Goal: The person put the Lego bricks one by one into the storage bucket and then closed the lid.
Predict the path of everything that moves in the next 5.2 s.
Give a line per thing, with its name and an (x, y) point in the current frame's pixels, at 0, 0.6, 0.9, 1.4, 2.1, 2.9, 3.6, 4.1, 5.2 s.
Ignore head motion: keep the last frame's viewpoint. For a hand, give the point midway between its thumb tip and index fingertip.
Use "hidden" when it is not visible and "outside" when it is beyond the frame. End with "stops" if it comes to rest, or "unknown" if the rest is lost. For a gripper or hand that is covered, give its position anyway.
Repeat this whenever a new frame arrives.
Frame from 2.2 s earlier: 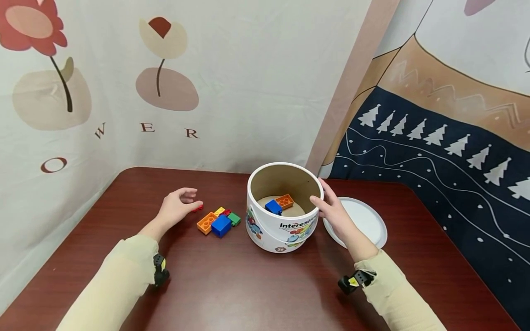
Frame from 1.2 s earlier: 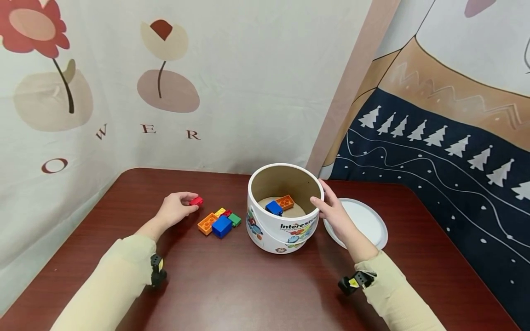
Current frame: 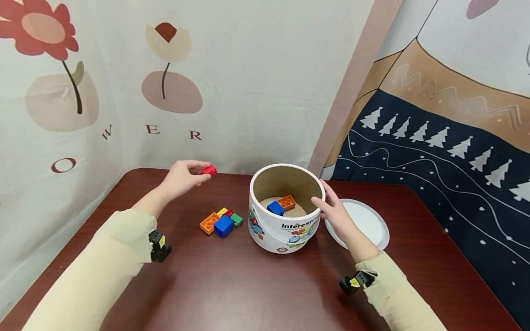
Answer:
red Lego brick: (210, 171) (231, 161) (254, 164) (273, 173) (265, 204) stops
orange Lego brick: (210, 223) (210, 223) (210, 223) (210, 223) (210, 223) (210, 223) (209, 220) (204, 212) (207, 186)
left hand: (202, 171) (225, 162) (248, 165) (267, 175) (241, 176) (205, 211) (205, 220) (199, 212) (201, 186)

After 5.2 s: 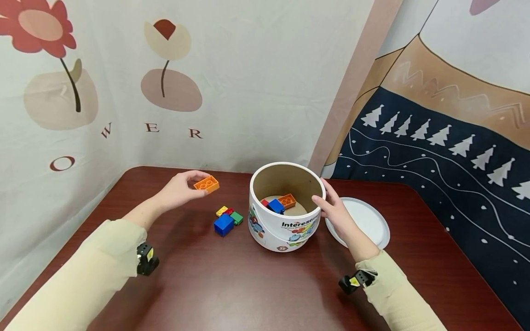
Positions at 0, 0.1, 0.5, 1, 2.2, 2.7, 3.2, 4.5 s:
orange Lego brick: (206, 185) (208, 183) (219, 174) (238, 166) (279, 182) (266, 203) stops
left hand: (201, 186) (202, 183) (213, 174) (232, 166) (273, 183) (251, 174) (223, 195) (215, 224)

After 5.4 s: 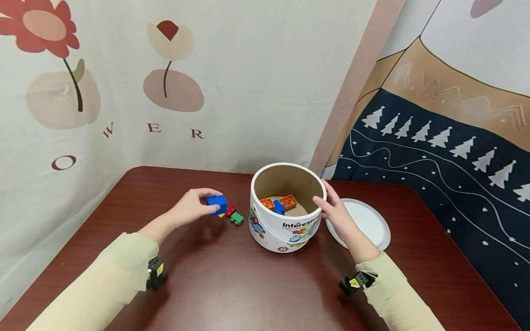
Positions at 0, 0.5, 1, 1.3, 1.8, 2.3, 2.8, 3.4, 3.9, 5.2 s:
blue Lego brick: (217, 204) (220, 190) (228, 179) (238, 175) (260, 175) (281, 177) (290, 183) (296, 208) stops
yellow Lego brick: (221, 216) (221, 216) (221, 216) (221, 216) (221, 216) (221, 216) (221, 216) (221, 216) (221, 216) (222, 205)
left hand: (213, 202) (215, 187) (224, 175) (233, 172) (255, 172) (277, 174) (286, 180) (249, 169) (218, 196) (212, 204)

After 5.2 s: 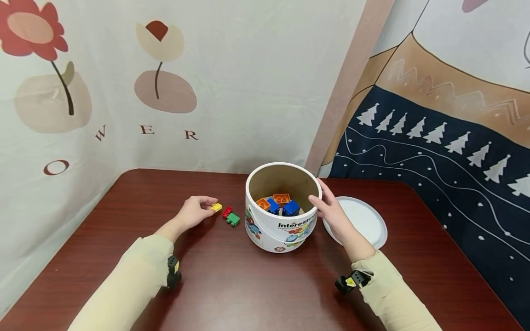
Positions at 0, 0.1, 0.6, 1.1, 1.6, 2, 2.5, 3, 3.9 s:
yellow Lego brick: (216, 208) (216, 205) (213, 189) (219, 176) (233, 168) (248, 168) (269, 171) (278, 179) hidden
left hand: (207, 206) (207, 204) (204, 188) (209, 175) (225, 166) (242, 166) (261, 169) (269, 173) (219, 188)

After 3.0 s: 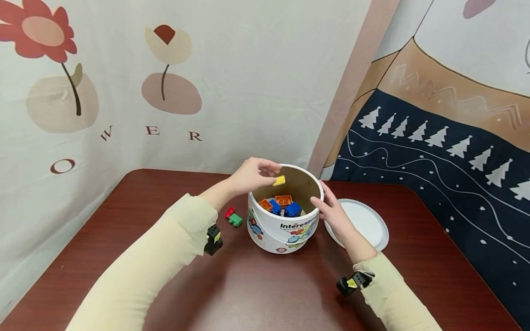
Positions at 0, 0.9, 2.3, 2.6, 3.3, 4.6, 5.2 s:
small red Lego brick: (229, 212) (229, 212) (231, 212) (229, 210) (220, 194) (239, 169) (262, 170)
left hand: (271, 174) (221, 189) (225, 214) (222, 211) (213, 195) (233, 170) (257, 170)

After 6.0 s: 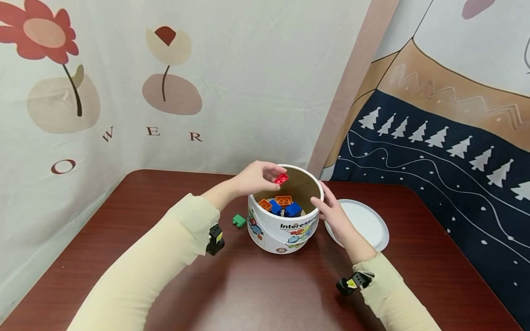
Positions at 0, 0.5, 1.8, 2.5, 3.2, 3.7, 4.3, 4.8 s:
green Lego brick: (238, 221) (238, 221) (239, 220) (236, 218) (223, 204) (223, 192) (228, 177) (244, 173)
left hand: (276, 180) (258, 169) (232, 220) (229, 219) (216, 207) (216, 194) (221, 179) (237, 175)

